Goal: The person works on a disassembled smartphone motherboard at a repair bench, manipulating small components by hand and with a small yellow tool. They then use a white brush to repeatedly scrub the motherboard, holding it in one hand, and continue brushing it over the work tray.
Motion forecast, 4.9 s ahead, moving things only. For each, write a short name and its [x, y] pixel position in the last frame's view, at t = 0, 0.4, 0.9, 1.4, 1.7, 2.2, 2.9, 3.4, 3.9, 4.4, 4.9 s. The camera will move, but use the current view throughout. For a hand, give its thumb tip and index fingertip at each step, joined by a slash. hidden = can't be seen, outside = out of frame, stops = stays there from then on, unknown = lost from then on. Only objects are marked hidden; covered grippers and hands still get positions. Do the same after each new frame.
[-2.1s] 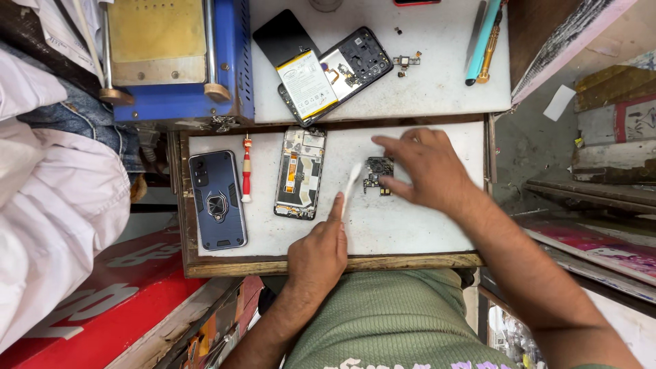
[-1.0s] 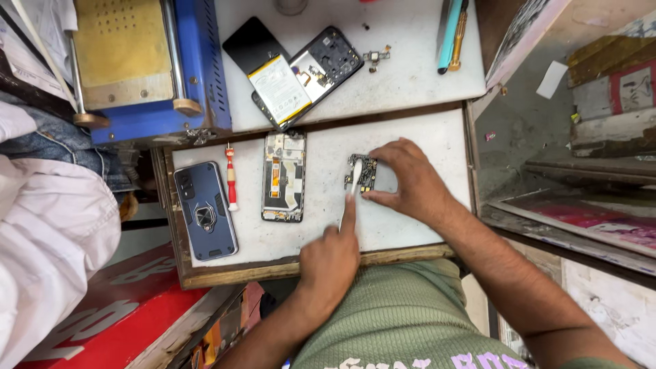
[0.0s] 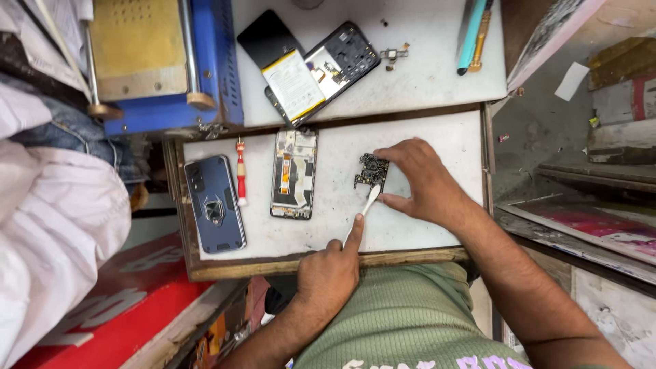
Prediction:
black smartphone motherboard: [372, 171] [374, 174] [379, 173] [395, 195] [412, 171] [417, 170] [426, 167] [422, 170] [417, 169] [414, 167] [420, 161]
white toothbrush: [357, 222] [281, 187] [268, 192] [268, 192] [268, 192] [267, 193] [399, 206] [388, 181] [386, 180] [398, 190] [390, 201]
left hand: [354, 246]/[361, 208] [287, 212]/[276, 186] [356, 214]/[328, 171] [386, 216]/[388, 165] [298, 169]/[283, 143] [270, 204]/[256, 194] [384, 221]/[406, 181] [387, 224]/[407, 185] [385, 213]/[409, 172] [386, 217]/[408, 177] [377, 220]/[402, 184]
right hand: [382, 200]/[377, 153] [384, 201]/[379, 162] [391, 182]/[394, 149] [420, 141]/[375, 144] [440, 125]/[403, 129] [459, 126]/[421, 133] [473, 129]/[435, 135] [475, 131]/[425, 132] [471, 130]/[419, 132] [472, 132]/[418, 128] [478, 128]/[432, 125]

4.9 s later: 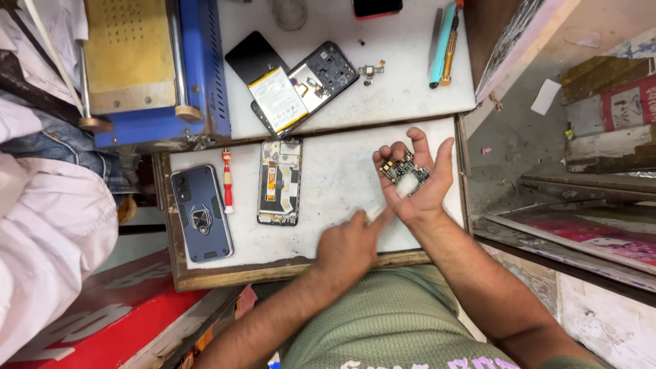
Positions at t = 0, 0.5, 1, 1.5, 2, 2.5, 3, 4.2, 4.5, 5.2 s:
black smartphone motherboard: [404, 171] [406, 172] [403, 175] [405, 177] [401, 179] [401, 181] [390, 182] [410, 177] [407, 177] [401, 179]
white toothbrush: [377, 210] [387, 214] [392, 211] [387, 217] [384, 205] [379, 221] [375, 204] [367, 193] [372, 195] [360, 196]
left hand: [366, 229]/[388, 193] [370, 227]/[387, 201] [375, 223]/[396, 191] [370, 230]/[389, 198] [374, 230]/[393, 194] [373, 236]/[392, 200] [384, 221]/[375, 192] [366, 225]/[388, 194] [370, 224]/[392, 188] [365, 228]/[384, 192]
right hand: [456, 138]/[414, 137] [457, 140]/[415, 141] [456, 142]/[410, 146] [457, 144]/[413, 147] [451, 144]/[405, 150] [449, 146]/[400, 152] [432, 145]/[395, 152] [464, 139]/[424, 148] [462, 138]/[422, 148] [457, 139]/[416, 153]

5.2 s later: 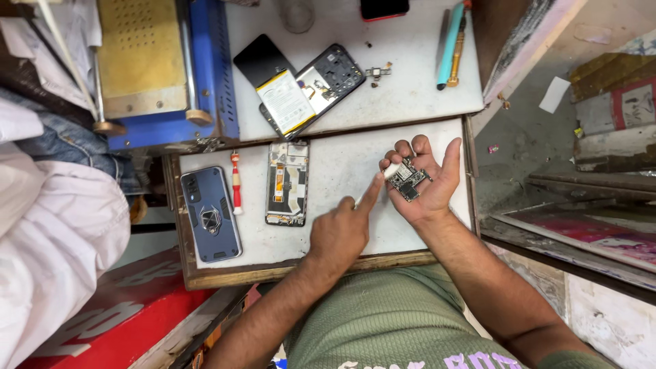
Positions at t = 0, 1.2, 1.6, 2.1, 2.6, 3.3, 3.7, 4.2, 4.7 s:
black smartphone motherboard: [407, 179] [406, 187] [407, 185] [388, 186] [383, 185] [385, 190] [393, 186] stops
white toothbrush: [366, 196] [383, 214] [374, 217] [265, 83] outside outside outside [372, 216] [380, 205]
left hand: [371, 227]/[391, 192] [376, 235]/[392, 193] [377, 235]/[385, 196] [281, 121]/[265, 71] outside outside outside [364, 227]/[381, 197] [369, 230]/[394, 196]
right hand: [463, 139]/[423, 153] [454, 138]/[413, 147] [454, 137]/[415, 149] [413, 139]/[390, 154] [407, 138]/[383, 155] [409, 140]/[385, 156] [427, 134]/[397, 147] [442, 138]/[405, 150] [444, 137]/[406, 149]

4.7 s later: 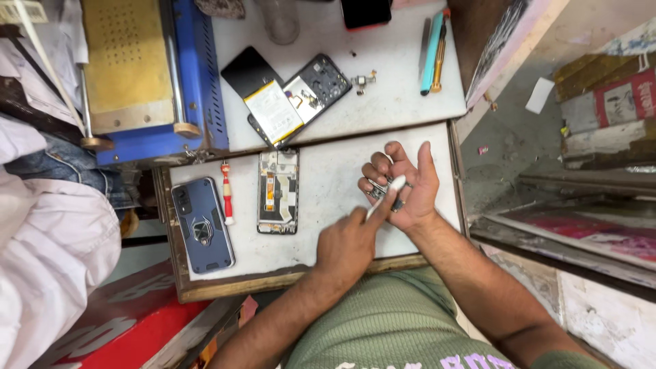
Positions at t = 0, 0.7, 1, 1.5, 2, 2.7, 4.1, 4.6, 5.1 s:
white toothbrush: [373, 209] [356, 206] [377, 224] [380, 223] [382, 209] [372, 208] [360, 209] [387, 208] [350, 182]
left hand: [362, 235]/[386, 200] [363, 230]/[386, 200] [361, 234]/[380, 211] [369, 236]/[389, 201] [375, 229]/[399, 199] [369, 232]/[389, 200] [366, 235]/[383, 203] [387, 215]/[383, 193] [355, 190]/[353, 165]
right hand: [432, 141]/[396, 154] [444, 141]/[406, 150] [444, 142]/[407, 152] [447, 142]/[410, 152] [438, 141]/[398, 157] [434, 141]/[397, 161] [441, 141]/[405, 153] [422, 147]/[388, 156] [430, 141]/[395, 155]

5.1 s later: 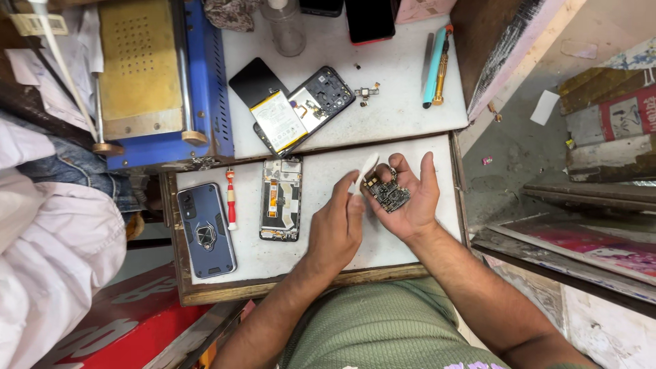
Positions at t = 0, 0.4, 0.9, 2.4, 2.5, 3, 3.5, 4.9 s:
white toothbrush: [353, 190] [370, 223] [367, 210] [363, 212] [360, 207] [370, 205] [365, 202] [372, 221]
left hand: [358, 198]/[356, 173] [362, 234]/[384, 203] [365, 230]/[387, 200] [358, 230]/[380, 203] [360, 232]/[383, 203] [371, 230]/[394, 198] [368, 230]/[392, 198] [361, 232]/[386, 201]
right hand: [432, 151]/[398, 164] [440, 150]/[402, 164] [436, 153]/[395, 166] [442, 152]/[405, 165] [442, 151]/[408, 171] [443, 152]/[407, 175] [438, 154]/[395, 176] [446, 151]/[404, 164]

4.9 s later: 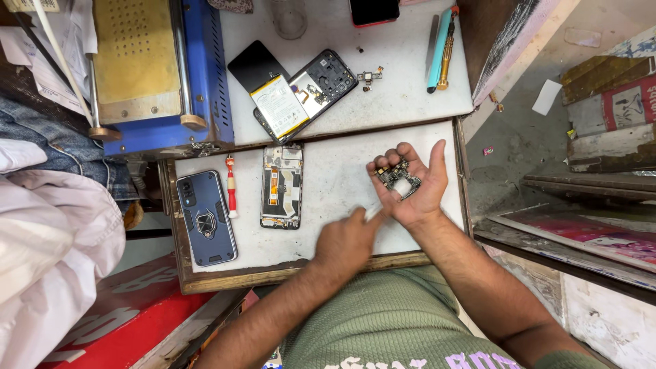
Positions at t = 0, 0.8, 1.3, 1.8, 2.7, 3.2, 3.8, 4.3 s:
black smartphone motherboard: [398, 178] [398, 180] [400, 178] [400, 180] [391, 188] [397, 182] [373, 170] [355, 176]
white toothbrush: [373, 211] [353, 193] [371, 207] [380, 200] [367, 193] [349, 218] [341, 179] [315, 153]
left hand: [362, 222]/[387, 191] [359, 218]/[383, 189] [361, 218]/[385, 187] [371, 219]/[395, 186] [357, 218]/[383, 185] [349, 227]/[364, 192] [368, 188]/[357, 167] [335, 170]/[338, 159]
right hand: [448, 139]/[406, 153] [449, 141]/[408, 157] [451, 141]/[412, 159] [451, 141]/[405, 153] [434, 143]/[390, 160] [441, 139]/[399, 155] [399, 161]/[396, 137] [377, 191]/[373, 147]

